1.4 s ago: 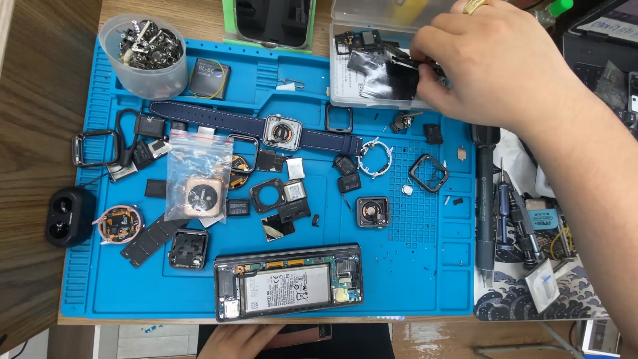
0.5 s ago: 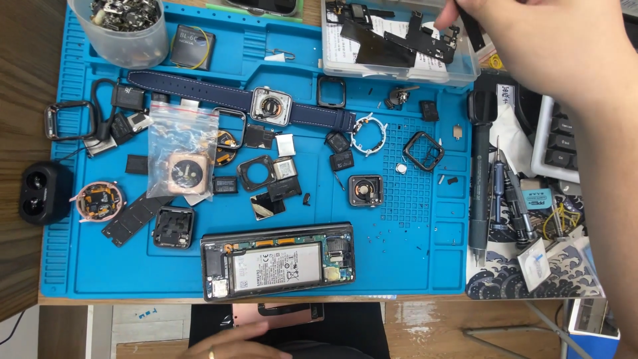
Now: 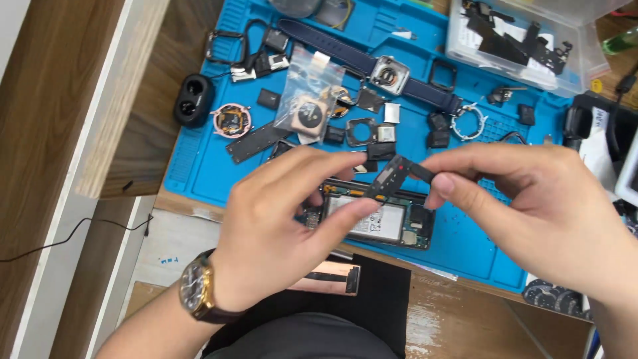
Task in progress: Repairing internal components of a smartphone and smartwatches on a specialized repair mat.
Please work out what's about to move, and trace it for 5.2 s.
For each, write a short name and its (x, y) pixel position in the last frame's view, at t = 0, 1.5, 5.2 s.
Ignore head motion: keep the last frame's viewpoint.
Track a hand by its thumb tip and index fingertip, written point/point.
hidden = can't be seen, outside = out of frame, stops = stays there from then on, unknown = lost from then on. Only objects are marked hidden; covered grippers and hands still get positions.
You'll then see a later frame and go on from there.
black L-shaped phone cover bracket: (401, 172) (327, 192) hidden
left hand: (374, 206)/(364, 158) (280, 210)/(272, 201) (327, 246)/(332, 185)
right hand: (440, 179)/(422, 172) (346, 192)/(344, 185) unknown

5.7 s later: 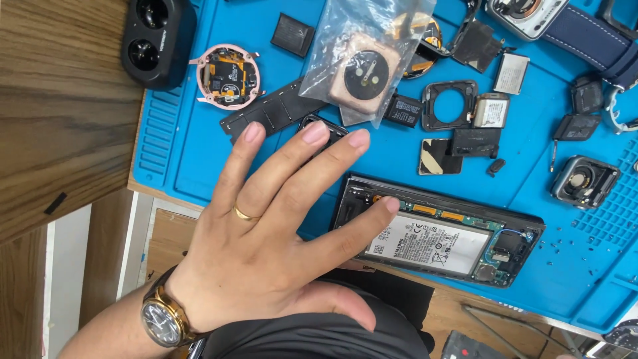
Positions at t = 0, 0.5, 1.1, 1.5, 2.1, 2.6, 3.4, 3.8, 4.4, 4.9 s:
black L-shaped phone cover bracket: hidden outside hidden hidden (388, 209) (387, 208) (385, 211) (384, 209) (379, 204) (391, 209)
left hand: (378, 334)/(395, 198) (385, 321)/(382, 201) (366, 327)/(370, 285) (357, 327)/(395, 302) (350, 292)/(333, 214) (343, 313)/(347, 231) (349, 282)/(349, 243) (351, 294)/(351, 234) (337, 293)/(343, 241) (373, 335)/(366, 256)

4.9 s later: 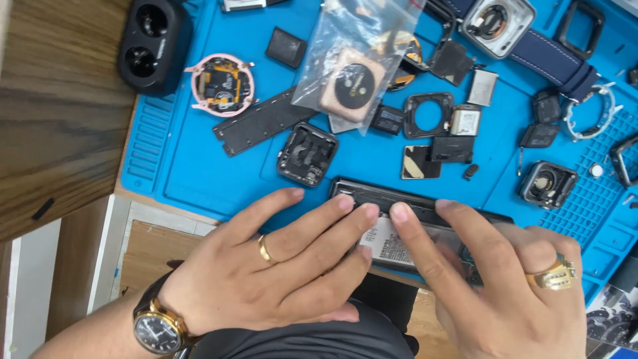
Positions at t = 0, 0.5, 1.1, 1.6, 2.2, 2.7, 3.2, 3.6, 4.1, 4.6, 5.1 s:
black L-shaped phone cover bracket: (383, 203) (396, 204) (404, 204) (371, 182) (415, 211) (411, 205) stops
left hand: (370, 323)/(361, 248) (432, 323)/(413, 224) (416, 312)/(421, 213) (365, 280)/(369, 186) (395, 329)/(384, 227) (379, 324)/(376, 234) (380, 324)/(376, 236) (397, 325)/(393, 246) (388, 327)/(389, 245) (372, 326)/(378, 243) (366, 325)/(375, 245)
right hand: (439, 238)/(400, 211) (479, 256)/(448, 226) outside outside outside (615, 332)/(604, 320) (610, 298)/(626, 303) outside outside (637, 295)/outside (632, 291)/outside

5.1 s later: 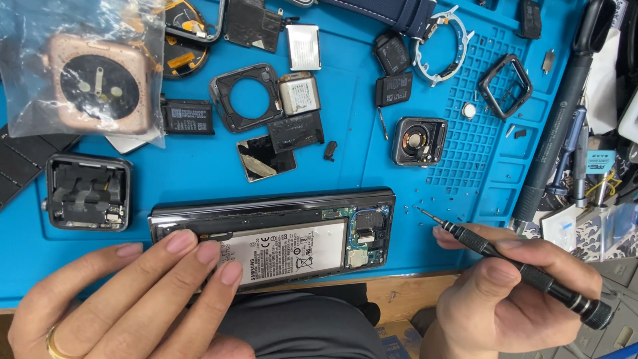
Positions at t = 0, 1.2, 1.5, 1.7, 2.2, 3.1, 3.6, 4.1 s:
black precision screwdriver: (520, 269) (423, 267) (418, 260) (391, 267) (369, 234) (439, 226) (419, 234) hidden
left hand: outside/(241, 268) outside/(235, 269) (235, 303)/(233, 267) (219, 337)/(235, 270) outside/(224, 281) outside/(224, 271) outside/(230, 270) outside/(274, 250)
right hand: (491, 253)/(515, 244) (445, 228)/(409, 204) (437, 268)/(397, 229) (411, 297)/(401, 249) (389, 268)/(393, 244) (414, 268)/(465, 236) (396, 281)/(417, 196) unknown

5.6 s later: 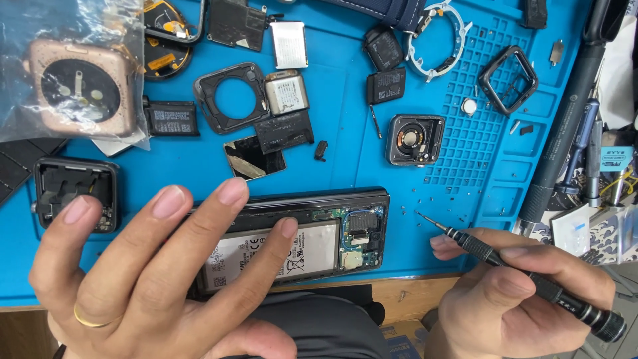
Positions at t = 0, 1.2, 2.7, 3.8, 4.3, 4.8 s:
black precision screwdriver: (524, 277) (451, 274) (454, 242) (496, 247) (514, 301) (543, 300)
left hand: (309, 355)/(295, 224) (292, 338)/(290, 217) outside/(237, 235) outside/(257, 228) outside/(275, 235) outside/(254, 232)
right hand: (507, 260)/(524, 248) (478, 317)/(458, 272) (425, 274)/(450, 210) (527, 309)/(508, 221) (499, 288)/(449, 266) (585, 325)/(565, 288)

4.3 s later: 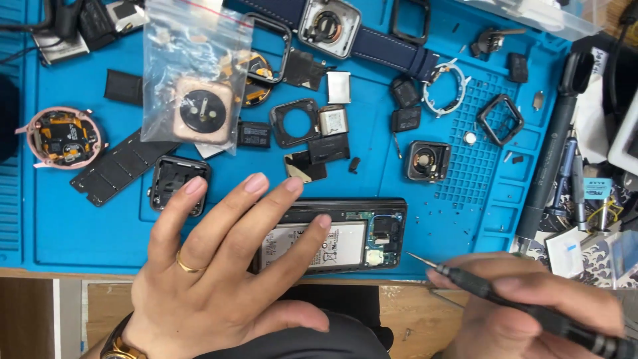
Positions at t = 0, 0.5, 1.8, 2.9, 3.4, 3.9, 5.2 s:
black precision screwdriver: (518, 304) (537, 276) (528, 258) (490, 276) (356, 285) (322, 306) hidden
left hand: (337, 332)/(328, 217) (327, 319)/(308, 217) (319, 323)/(298, 223) (253, 305)/(229, 257) (177, 292)/(198, 277) (172, 246)/(179, 196) (265, 277)/(156, 194)
right hand: (504, 292)/(458, 274) (567, 285)/(555, 271) (522, 243)/(525, 241) (513, 283)/(500, 264) (380, 309)/(350, 273) (316, 327)/(305, 296) unknown

